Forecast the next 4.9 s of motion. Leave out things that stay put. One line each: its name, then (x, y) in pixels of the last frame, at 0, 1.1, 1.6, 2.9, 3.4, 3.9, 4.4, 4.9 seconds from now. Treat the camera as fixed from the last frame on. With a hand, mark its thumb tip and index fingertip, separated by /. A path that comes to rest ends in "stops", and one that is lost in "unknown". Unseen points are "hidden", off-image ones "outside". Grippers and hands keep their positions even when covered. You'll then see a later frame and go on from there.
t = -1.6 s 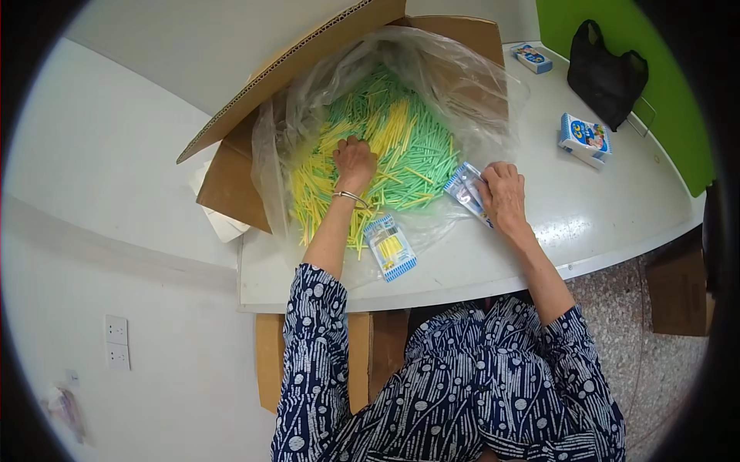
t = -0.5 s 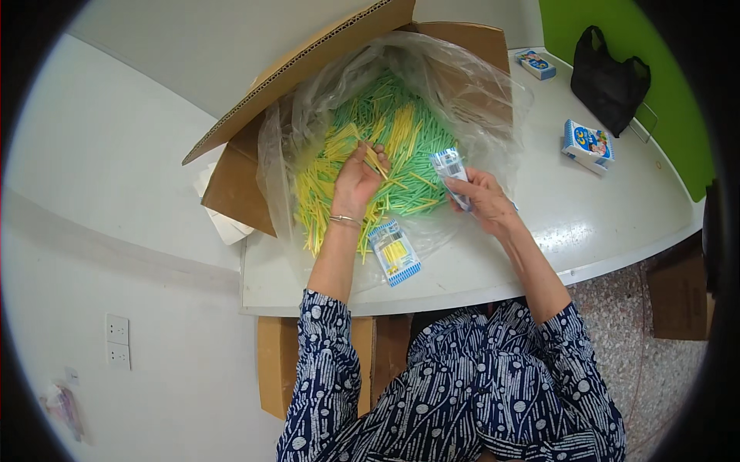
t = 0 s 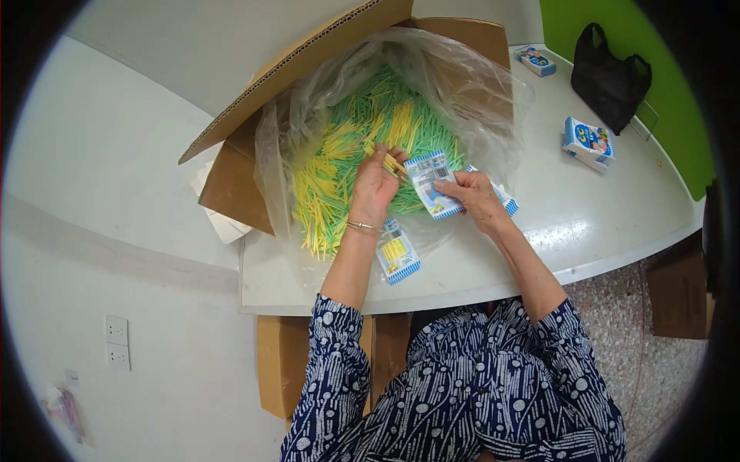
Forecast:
blue-striped clear plastic packet: (434, 185) (438, 206) (434, 204) (453, 179) (444, 198) (449, 187) (464, 167) (465, 165)
bunch of yellow sticks: (391, 163) (403, 165) (435, 210) (456, 187) (447, 205) (452, 194) (467, 174) (468, 172)
a few yellow sticks: hidden hidden hidden hidden hidden hidden (429, 184) (421, 162)
left hand: (379, 142)/(386, 146) (419, 163)/(426, 168) (432, 201)/(419, 167) (387, 189)/(383, 192) (400, 184)/(394, 191) (408, 152)/(412, 155) (422, 200)/(419, 193) (433, 194)/(438, 189)
right hand: (438, 184)/(441, 196) (440, 209)/(435, 212) (436, 201)/(431, 206) (460, 176)/(449, 176) (451, 190)/(441, 194) (457, 182)/(446, 186) (476, 161)/(461, 160) (477, 161)/(464, 160)

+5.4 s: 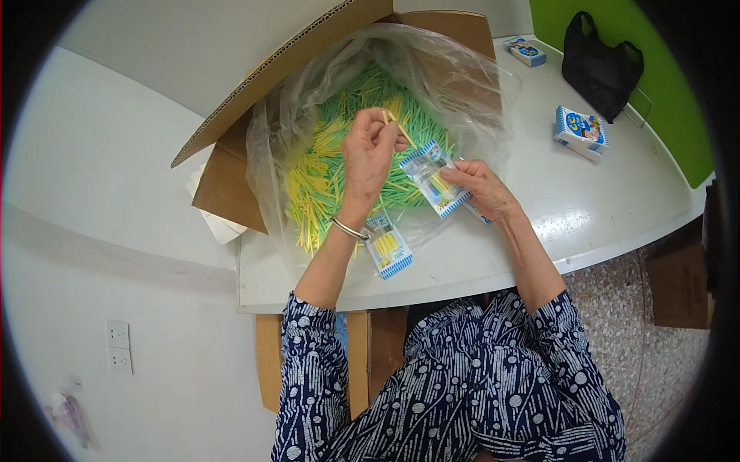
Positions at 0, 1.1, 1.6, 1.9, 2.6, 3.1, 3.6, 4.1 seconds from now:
blue-striped clear plastic packet: (435, 179) (433, 190) (431, 187) (434, 185) (435, 185) (417, 195) (388, 242) (385, 245)
bunch of yellow sticks: (439, 186) (438, 198) (435, 194) (438, 191) (438, 191) (421, 201) (387, 240) hidden
a few yellow sticks: (399, 128) (412, 152) (404, 152) hidden hidden hidden hidden hidden
left hand: (397, 123)/(394, 118) (406, 142)/(414, 142) (393, 135)/(402, 138) (397, 150)/(397, 153) (416, 166)/(410, 150) (420, 181)/(412, 157) (390, 221)/(383, 199) (441, 183)/(433, 167)
right hand: (445, 171)/(433, 174) (439, 178)/(424, 179) (438, 174)/(423, 177) (441, 171)/(426, 172) (442, 163)/(425, 170) (422, 203)/(415, 198) (477, 184)/(487, 174) (480, 177)/(483, 173)

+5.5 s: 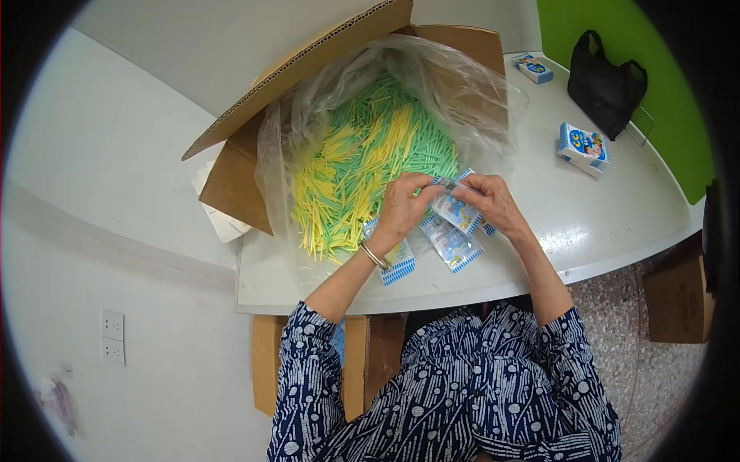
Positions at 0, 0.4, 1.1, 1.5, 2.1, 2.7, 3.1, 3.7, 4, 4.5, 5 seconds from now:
blue-striped clear plastic packet: (453, 206) (453, 200) (453, 188) (448, 174) (430, 147) (424, 157) (436, 198) (443, 203) (436, 204) (432, 215) (424, 230)
bunch of yellow sticks: hidden hidden (373, 120) (353, 111) (395, 150) (378, 153) (391, 150) (410, 164) (441, 213) (434, 221) (424, 233)
left hand: (442, 193)/(438, 187) (430, 174)/(430, 172) (393, 133)/(386, 135) (365, 122)/(360, 127) (401, 145)/(405, 145) (383, 139)/(392, 141) (387, 133)/(406, 139) (421, 166)/(431, 166) (429, 190)/(424, 168) (434, 202)/(430, 179) (426, 217)/(427, 203)
right hand: (458, 194)/(460, 199) (459, 192)/(463, 202) (460, 184)/(468, 196) (459, 172)/(459, 185) (427, 149)/(418, 149) (437, 154)/(433, 155) (445, 193)/(440, 199) (449, 196)/(441, 198) (445, 198)/(436, 199) (435, 225)/(433, 224) (429, 235)/(427, 237)

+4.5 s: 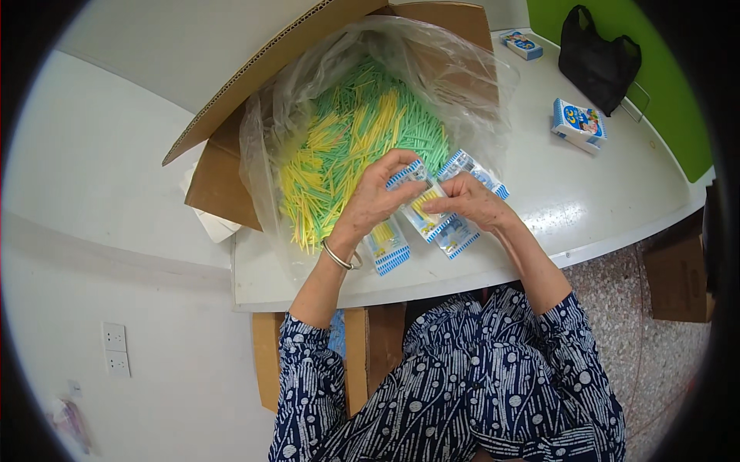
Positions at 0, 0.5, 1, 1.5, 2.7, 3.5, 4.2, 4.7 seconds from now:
blue-striped clear plastic packet: (421, 201) (413, 218) (387, 237) stops
blue-striped clear plastic packet: (454, 232) (454, 232) (449, 224) (434, 204) (437, 189) (416, 125) (419, 125) (410, 152)
bunch of yellow sticks: (425, 206) (416, 220) hidden hidden (385, 232) stops
bunch of yellow sticks: hidden hidden hidden hidden hidden (373, 128) (387, 139) (346, 125)
left hand: (424, 187)/(418, 163) (416, 203)/(416, 189) (435, 219)/(424, 196) (416, 197)/(415, 192) (382, 127)/(372, 126) (364, 115)/(376, 117) (395, 132)/(390, 124) (343, 110)/(350, 110)
right hand: (426, 211)/(424, 209) (421, 221)/(419, 223) (453, 200)/(459, 196) (441, 198)/(450, 193) (445, 182)/(455, 190) (412, 132)/(402, 133) (417, 132)/(410, 131) (421, 144)/(418, 150)

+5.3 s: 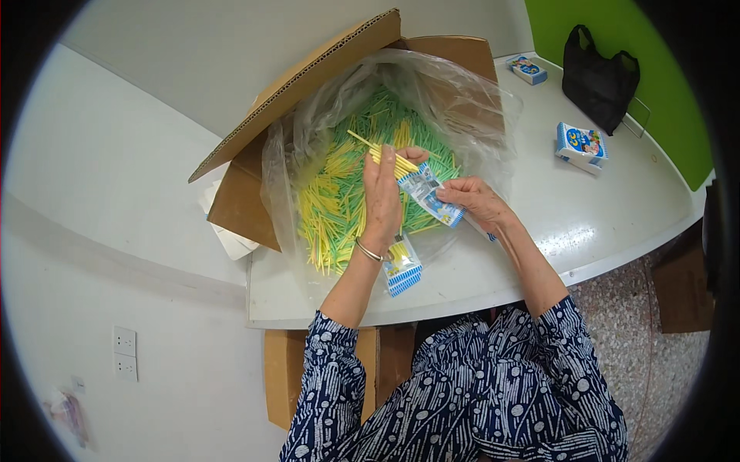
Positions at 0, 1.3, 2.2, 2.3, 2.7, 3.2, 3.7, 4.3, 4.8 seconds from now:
blue-striped clear plastic packet: (432, 195) (425, 209) (454, 195) (464, 182) (449, 205) (438, 226) (436, 235) (397, 262) (397, 262)
blue-striped clear plastic packet: (484, 203) (484, 203) (484, 203) (484, 203) (484, 203) (484, 203) (484, 203) (476, 206) (468, 211)
bunch of yellow sticks: (391, 158) (423, 216) (452, 198) (461, 187) (447, 210) (439, 231) (438, 238) (393, 258) (393, 258)
left hand: (387, 146)/(402, 152) (422, 193)/(414, 170) (402, 189)/(401, 181) (399, 203)/(395, 196) (398, 210)/(389, 197) (410, 174)/(407, 167) (430, 218)/(431, 216) (420, 218)/(412, 197) (449, 197)/(446, 198)
right hand: (439, 193)/(436, 199) (431, 219)/(426, 218) (446, 210)/(449, 217) (456, 195)/(458, 205) (446, 220)/(453, 226) (439, 240)/(450, 245) (442, 248)/(453, 254) (484, 199)/(492, 193) (472, 199)/(474, 184)

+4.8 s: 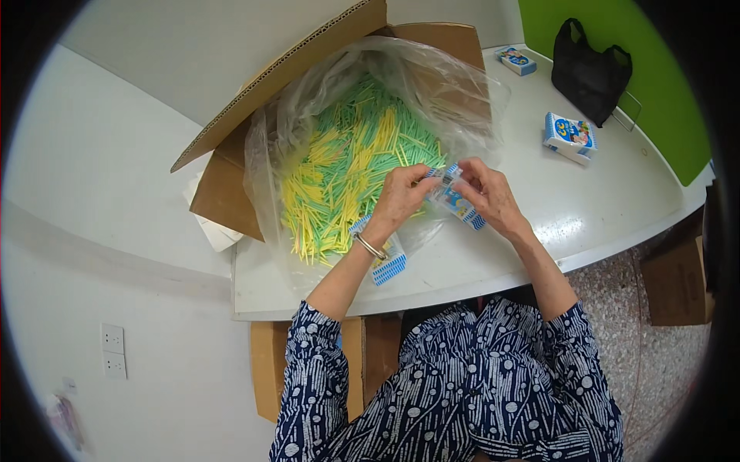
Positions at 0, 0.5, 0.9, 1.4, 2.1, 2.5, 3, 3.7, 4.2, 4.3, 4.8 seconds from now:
blue-striped clear plastic packet: (456, 196) (438, 203) (433, 201) (435, 200) (429, 135) (421, 139) (418, 137) (419, 169) (433, 185) (435, 186) (440, 192)
bunch of yellow sticks: hidden hidden hidden hidden (384, 136) (391, 147) (395, 142) (384, 153) (395, 147) (397, 150) (420, 169)
left hand: (436, 184)/(433, 186) (422, 184)/(416, 186) (390, 131)/(374, 133) (380, 132)/(373, 129) (377, 127)/(389, 133) (402, 142)/(402, 142) (405, 141)/(404, 136) (372, 133)/(381, 135) (391, 129)/(408, 141) (394, 132)/(409, 142) (415, 152)/(427, 151)
right hand: (460, 186)/(462, 172) (444, 196)/(450, 201) (443, 194)/(456, 203) (443, 195)/(457, 203) (425, 141)/(416, 143) (419, 143)/(410, 141) (417, 141)/(408, 136) (428, 167)/(424, 171) (441, 186)/(436, 195) (442, 187)/(436, 196) (445, 192)/(439, 199)

